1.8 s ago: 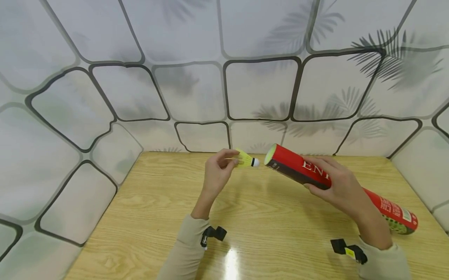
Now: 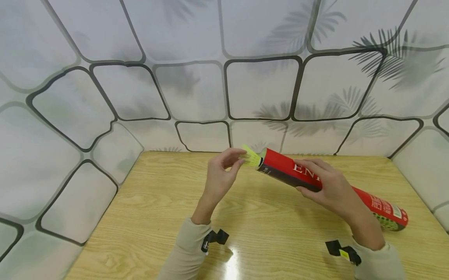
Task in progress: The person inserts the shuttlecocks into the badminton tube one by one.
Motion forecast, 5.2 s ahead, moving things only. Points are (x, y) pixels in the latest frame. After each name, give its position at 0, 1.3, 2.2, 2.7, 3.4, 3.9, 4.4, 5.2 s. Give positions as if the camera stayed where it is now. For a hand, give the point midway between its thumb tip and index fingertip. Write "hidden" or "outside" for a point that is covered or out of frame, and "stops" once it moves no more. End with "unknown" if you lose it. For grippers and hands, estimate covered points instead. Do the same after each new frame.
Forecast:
red badminton tube: (333, 190) (331, 190) (330, 190) (330, 190) (331, 191) (328, 194) (315, 197) (305, 201)
left hand: (246, 156) (257, 163) (259, 164) (259, 163) (258, 165) (254, 167) (229, 160) (204, 160)
right hand: (295, 176) (293, 177) (292, 178) (293, 178) (292, 179) (288, 180) (273, 186) (263, 194)

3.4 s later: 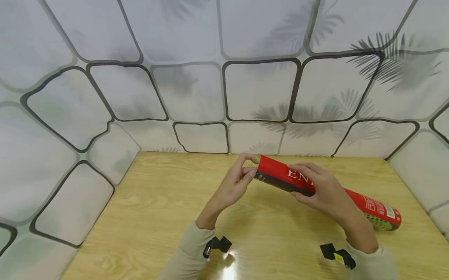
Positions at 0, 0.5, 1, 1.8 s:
red badminton tube: (328, 193) (326, 196) (313, 199) (302, 203)
left hand: (256, 167) (252, 169) (227, 161) (202, 161)
right hand: (289, 180) (285, 182) (271, 187) (261, 196)

